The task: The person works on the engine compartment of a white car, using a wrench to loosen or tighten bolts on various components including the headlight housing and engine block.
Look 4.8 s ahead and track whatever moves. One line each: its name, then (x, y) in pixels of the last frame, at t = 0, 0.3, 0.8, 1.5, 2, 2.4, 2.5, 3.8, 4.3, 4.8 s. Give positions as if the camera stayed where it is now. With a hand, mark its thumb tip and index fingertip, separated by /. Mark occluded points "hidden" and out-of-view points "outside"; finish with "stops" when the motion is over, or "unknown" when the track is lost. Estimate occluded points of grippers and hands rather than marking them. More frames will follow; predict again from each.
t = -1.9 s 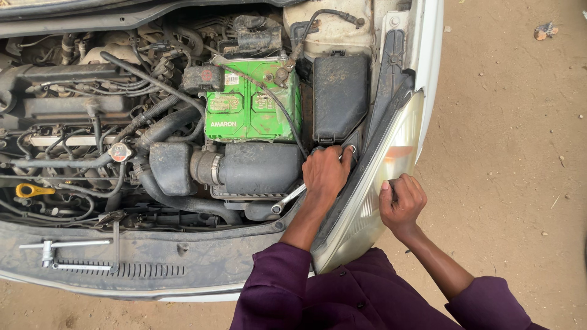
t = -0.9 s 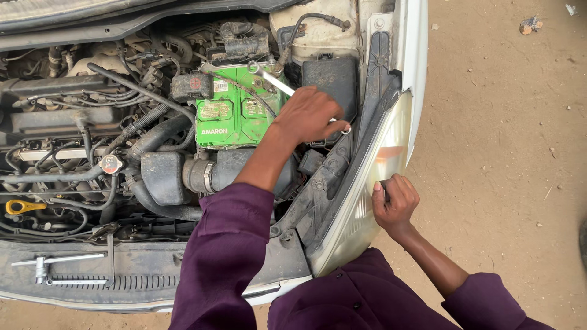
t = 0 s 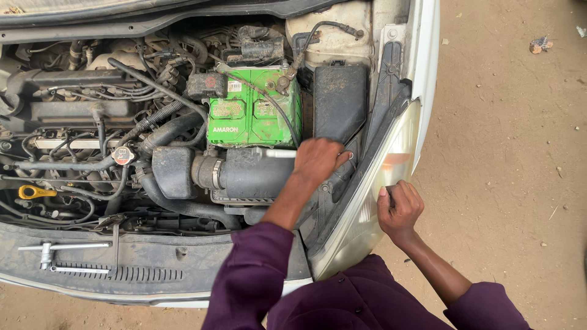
silver double-ended ring wrench: (304, 154) (348, 106) (307, 132) (314, 194) (304, 149) (339, 107) (318, 97) (312, 185) (330, 114) (305, 92)
left hand: (352, 156)/(337, 158) (350, 158)/(346, 146) (350, 154)/(337, 149) (351, 158)/(342, 168) (351, 158)/(338, 158) (355, 154)/(349, 144) (357, 138)/(345, 132) (347, 154)/(339, 164) (348, 161)/(341, 151) (354, 121)/(340, 120)

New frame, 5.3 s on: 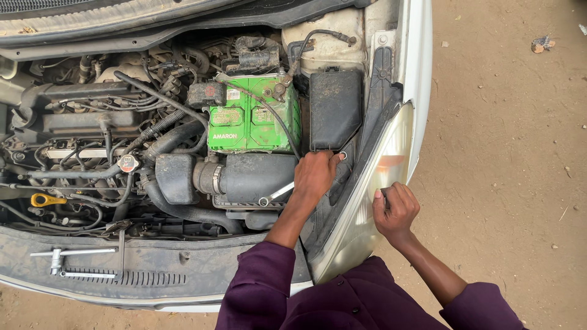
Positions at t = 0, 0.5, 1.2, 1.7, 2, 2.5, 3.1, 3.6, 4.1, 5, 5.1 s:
silver double-ended ring wrench: (304, 179) (301, 172) (291, 125) (306, 181) (306, 182) (322, 117) (304, 150) (305, 171) (312, 126) (297, 171) (297, 170)
left hand: (342, 154)/(332, 163) (345, 156)/(333, 165) (336, 136)/(325, 132) (346, 155)/(337, 164) (343, 154)/(336, 163) (345, 156)/(340, 148) (352, 144)/(340, 152) (346, 153)/(339, 159) (348, 153)/(342, 147) (339, 156)/(330, 161) (340, 158)/(331, 162)

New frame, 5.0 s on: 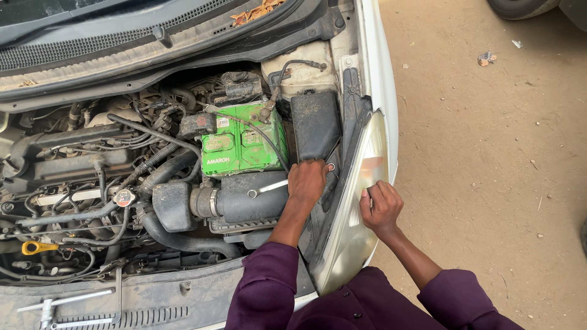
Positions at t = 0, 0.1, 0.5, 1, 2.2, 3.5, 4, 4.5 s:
silver double-ended ring wrench: (292, 181) (292, 180) (301, 139) (310, 132) (301, 146) (298, 185) (328, 126) (295, 102)
left hand: (330, 163)/(321, 169) (331, 164)/(323, 170) (331, 166)/(327, 162) (337, 161)/(331, 160) (333, 167)/(331, 164) (332, 166)/(326, 172) (329, 161)/(328, 154) (329, 132)/(324, 129)

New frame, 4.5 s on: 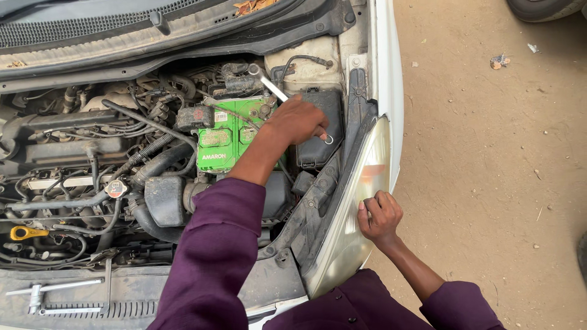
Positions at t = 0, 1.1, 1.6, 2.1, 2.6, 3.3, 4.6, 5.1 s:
silver double-ended ring wrench: (292, 105) (293, 189) (302, 141) (284, 129) (293, 185) (327, 128) (293, 195) (292, 188)
left hand: (327, 137)/(322, 133) (328, 170)/(323, 173) (327, 167)/(319, 162) (330, 140)/(322, 140) (331, 173)/(323, 174) (328, 170)/(324, 161) (328, 175)/(323, 179) (329, 173)/(322, 177)

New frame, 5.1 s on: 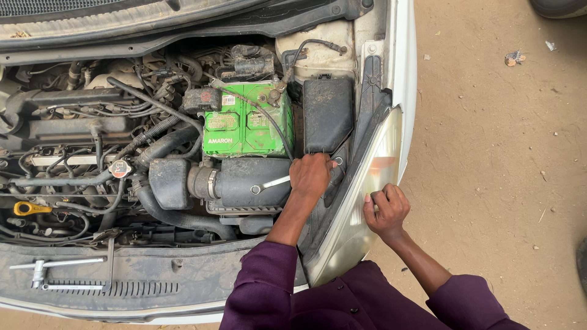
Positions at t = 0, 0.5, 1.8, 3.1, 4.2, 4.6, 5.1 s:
silver double-ended ring wrench: (297, 175) (330, 117) (303, 192) (305, 97) (306, 195) (304, 193) (300, 137)
left hand: (335, 161)/(327, 165) (337, 158)/(335, 151) (336, 170)/(330, 172) (338, 125)/(334, 124) (338, 166)/(329, 170) (336, 168)/(329, 174) (335, 159)/(323, 157)

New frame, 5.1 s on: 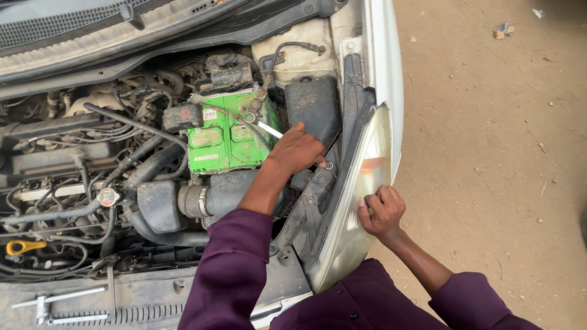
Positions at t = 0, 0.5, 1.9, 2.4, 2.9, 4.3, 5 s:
silver double-ended ring wrench: (290, 141) (286, 185) (282, 130) (292, 194) (293, 191) (288, 203) (298, 198)
left hand: (327, 162)/(314, 160) (324, 163)/(316, 173) (322, 150)/(315, 147) (328, 173)/(320, 176) (328, 169)/(321, 174) (320, 173)/(315, 184) (330, 173)/(319, 177)

